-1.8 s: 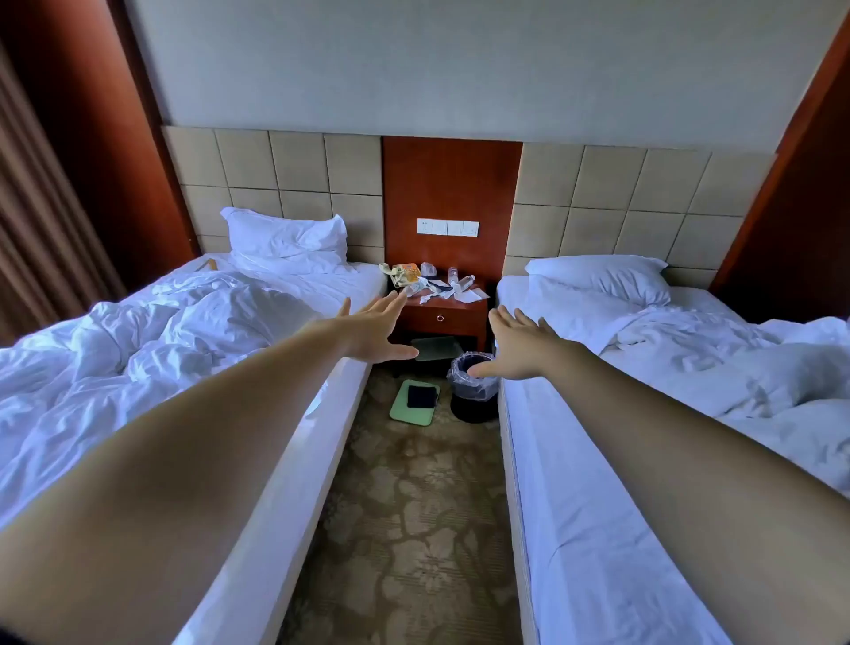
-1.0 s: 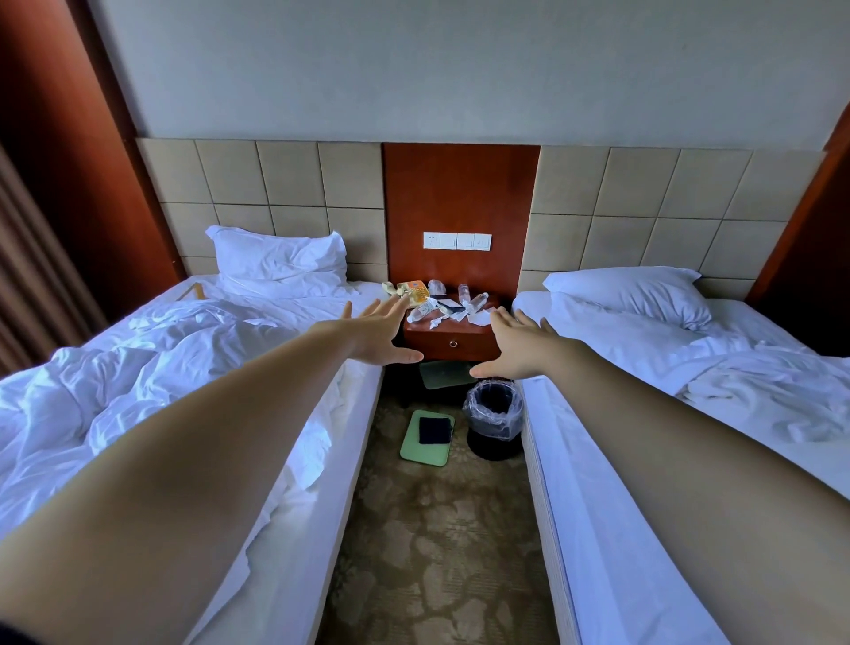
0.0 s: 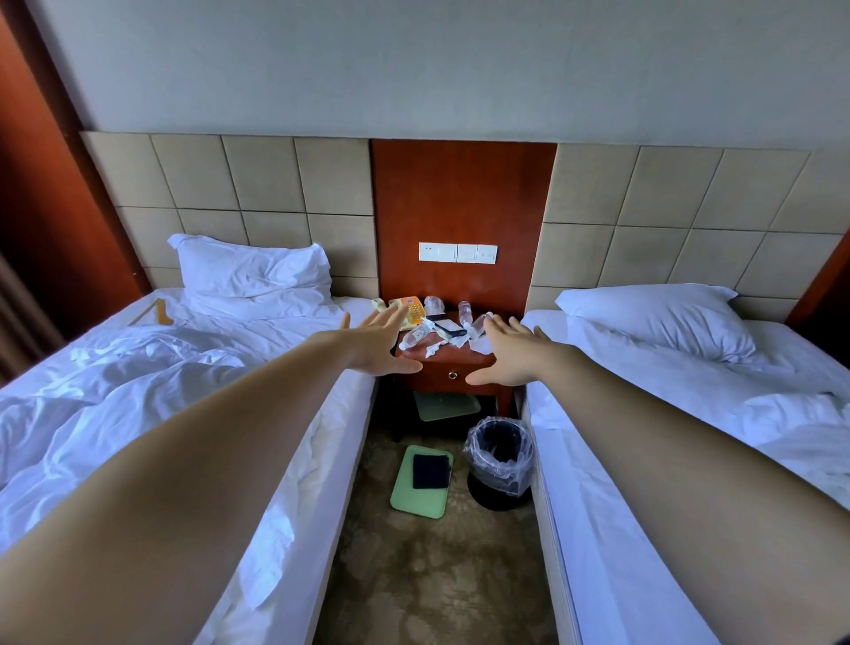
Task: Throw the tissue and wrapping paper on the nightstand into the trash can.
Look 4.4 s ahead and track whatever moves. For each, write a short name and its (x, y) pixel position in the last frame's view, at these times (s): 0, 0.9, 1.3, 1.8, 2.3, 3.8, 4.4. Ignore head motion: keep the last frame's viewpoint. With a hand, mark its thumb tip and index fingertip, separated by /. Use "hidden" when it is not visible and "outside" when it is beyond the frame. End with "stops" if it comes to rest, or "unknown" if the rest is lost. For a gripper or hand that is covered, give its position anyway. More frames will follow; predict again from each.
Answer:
left hand: (422, 363)/(407, 300) (435, 288)/(423, 248) (417, 258)/(410, 225) (434, 258)/(430, 230) (468, 245)/(459, 221) (476, 333)/(475, 328) (473, 350)/(471, 354)
right hand: (466, 375)/(487, 313) (461, 298)/(477, 260) (440, 271)/(457, 239) (452, 269)/(469, 244) (485, 255)/(494, 232) (500, 340)/(501, 337) (491, 353)/(492, 351)

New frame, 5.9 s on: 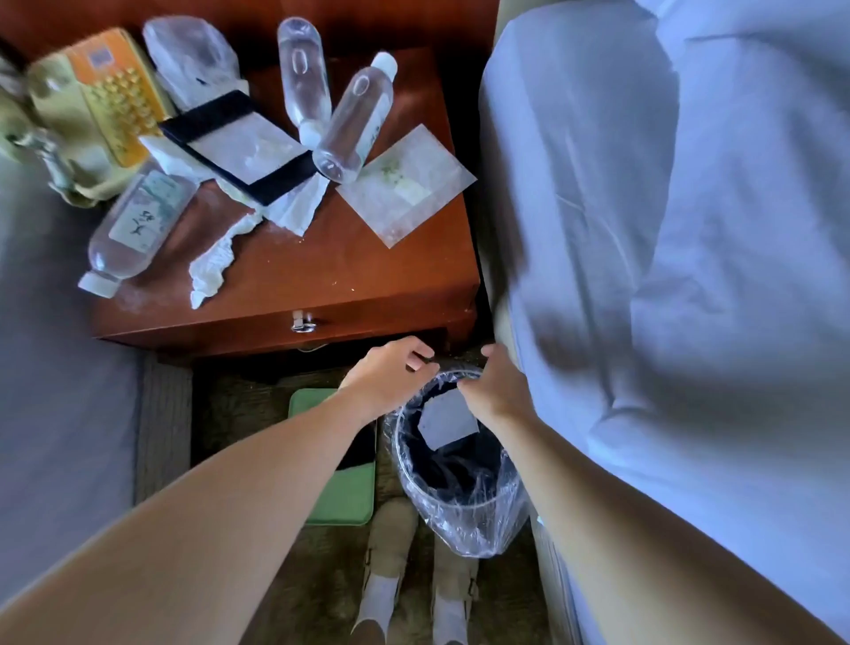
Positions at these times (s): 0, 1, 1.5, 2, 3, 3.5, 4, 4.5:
translucent wrapper with green print: (406, 185) (419, 194) (422, 233) (450, 380) (446, 429) stops
long twisted tissue: (219, 258) (219, 258) (219, 258) (219, 258) (219, 258) (219, 258) (245, 255) (328, 285)
left hand: (438, 359)/(436, 353) (362, 200)/(367, 183) (370, 241)/(373, 245) (412, 388)/(405, 394) (368, 365)/(371, 349) (192, 268)/(170, 250) (235, 275)/(232, 270) (322, 293)/(325, 283)
right hand: (470, 379)/(485, 348) (407, 205)/(411, 216) (423, 239)/(430, 240) (486, 410)/(479, 413) (435, 355)/(440, 337) (258, 273)/(265, 258) (230, 256)/(253, 226) (335, 285)/(321, 284)

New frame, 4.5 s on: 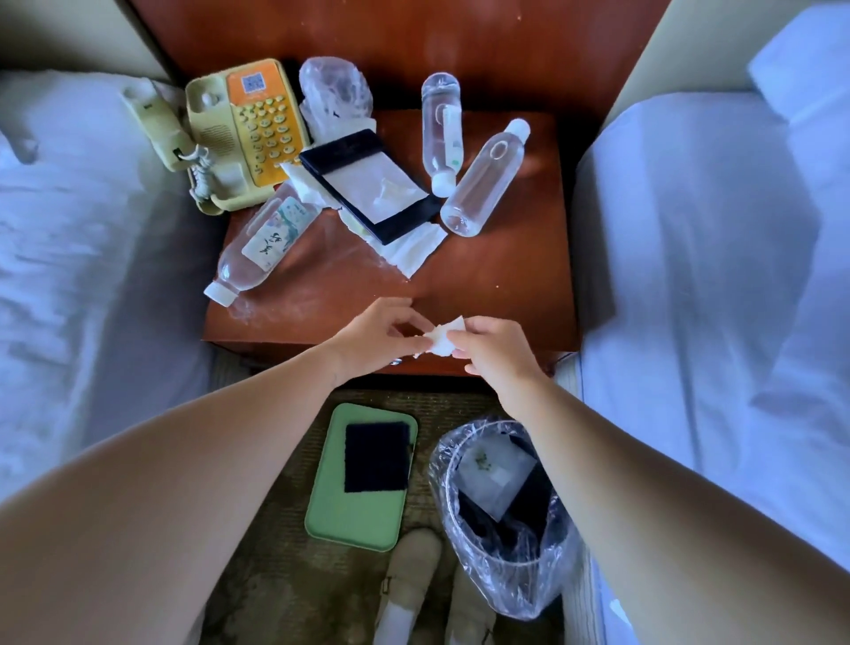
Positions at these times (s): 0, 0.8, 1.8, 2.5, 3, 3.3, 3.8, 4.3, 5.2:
long twisted tissue: (444, 338) (538, 478) (506, 459) hidden hidden hidden hidden hidden hidden
large torn white tissue: (412, 249) (412, 249) (412, 249) (396, 254) (396, 249) (371, 243) (403, 295) (486, 380) (461, 452)
left hand: (434, 344)/(436, 332) (525, 476)/(520, 472) (405, 273)/(405, 268) (351, 223)/(352, 218) (353, 232)/(358, 230) (368, 249)/(369, 251) (414, 317)/(408, 311) (490, 375)/(486, 377) (482, 457)/(462, 448)
right hand: (449, 338)/(439, 336) (546, 479)/(540, 475) (478, 316)/(469, 302) (408, 245)/(414, 234) (413, 239)/(409, 239) (390, 246)/(390, 253) (425, 292)/(422, 294) (510, 387)/(502, 378) (534, 509)/(544, 485)

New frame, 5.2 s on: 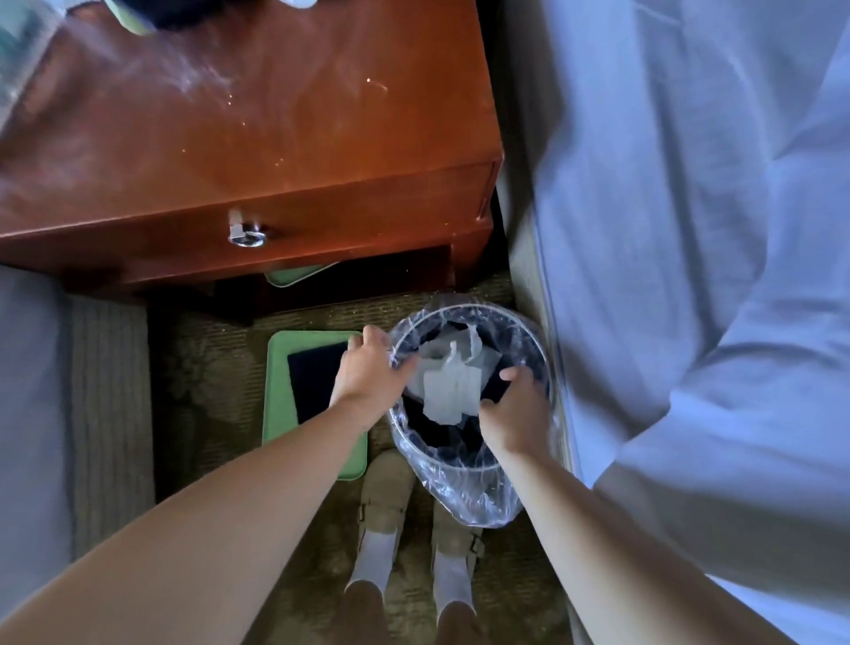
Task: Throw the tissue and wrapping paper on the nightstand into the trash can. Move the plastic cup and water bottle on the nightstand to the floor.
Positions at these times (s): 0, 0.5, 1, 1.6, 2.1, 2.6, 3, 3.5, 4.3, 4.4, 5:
black trash can with clear liner: (469, 399) (470, 399) (416, 360) stops
folded white tissue: outside outside outside outside outside outside outside outside outside (183, 60) (372, 350)
small white paper scrap: outside outside outside outside outside outside outside outside outside outside (414, 324)
left hand: (417, 351)/(393, 346) (397, 352)/(395, 352) (354, 329)/(343, 328) (323, 376)/(354, 396) (309, 332)/(330, 363) (221, 200)/(225, 169) outside outside outside (109, 3)/outside (346, 334)/(355, 332)
right hand: (491, 401)/(501, 371) (478, 396)/(509, 362) (449, 353)/(486, 351) (463, 388)/(478, 398) (467, 352)/(487, 371) (345, 209)/(322, 185) (202, 30)/outside outside outside outside (422, 314)/(419, 318)

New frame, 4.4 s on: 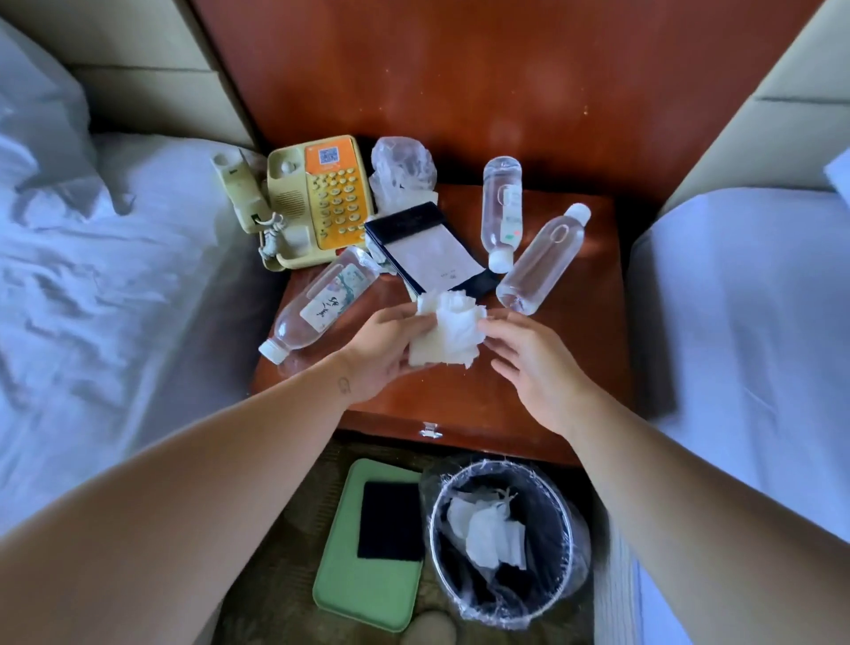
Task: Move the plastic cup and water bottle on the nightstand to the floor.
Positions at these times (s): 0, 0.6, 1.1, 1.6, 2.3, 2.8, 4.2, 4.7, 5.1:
folded white tissue: (440, 330) (472, 529) (490, 530) stops
small white paper scrap: (466, 326) (532, 537) (518, 538) (518, 538) (518, 538) (518, 538) hidden hidden hidden
dark notepad holder with white paper: (430, 254) (430, 254) (430, 254) (431, 258) (457, 368) (526, 392) (520, 397) stops
small crumpled white tissue: hidden hidden hidden hidden (377, 239) (377, 239) (400, 231) (379, 246) (390, 287)
crumpled tissue with green packet: hidden hidden hidden hidden (389, 266) (389, 266) (390, 259) (388, 298) (431, 313)
left hand: (433, 322)/(439, 314) (472, 522)/(478, 522) (466, 432)/(482, 446) (443, 301)/(434, 304) (420, 428)/(421, 419) (474, 389)/(447, 385) (388, 235)/(387, 225) (372, 232)/(368, 241) (380, 277)/(373, 285)
right hand: (476, 323)/(469, 319) (539, 529)/(538, 534) (528, 446)/(515, 449) (467, 315)/(469, 311) (504, 420)/(512, 416) (565, 448)/(593, 463) (405, 281)/(402, 270) (409, 314)/(415, 317) (457, 307)/(458, 308)

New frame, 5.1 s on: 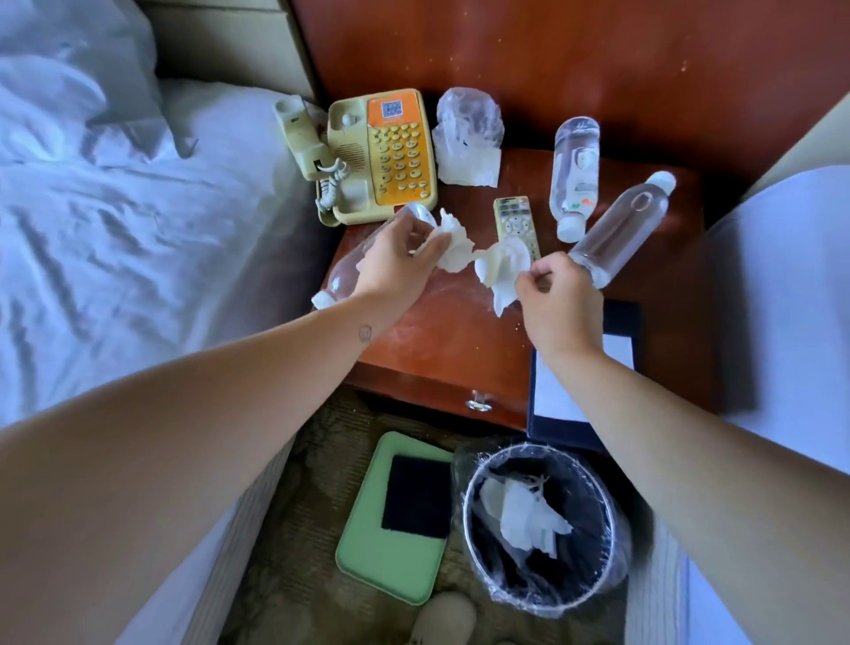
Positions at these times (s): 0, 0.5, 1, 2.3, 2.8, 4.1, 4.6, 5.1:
small crumpled white tissue: (453, 243) (476, 350) (522, 385) (545, 487) (545, 487) hidden hidden hidden
crumpled tissue with green packet: (502, 270) (502, 396) hidden (529, 577) hidden hidden hidden hidden
clear plastic wrap with white tissue: (467, 136) (467, 136) (467, 136) (467, 136) (467, 136) (482, 131) (489, 133) (511, 249)
left hand: (448, 229)/(437, 239) (468, 382)/(464, 369) (503, 448)/(502, 432) (513, 510)/(527, 498) (486, 292)/(496, 268) (479, 235)/(483, 216) (481, 234)/(487, 214) (469, 271)/(502, 204)
right hand: (527, 268)/(526, 270) (530, 362)/(527, 369) (521, 458)/(527, 458) (561, 527)/(564, 525) (499, 398)/(491, 389) (495, 162)/(492, 168) (498, 168)/(497, 166) (537, 286)/(529, 289)

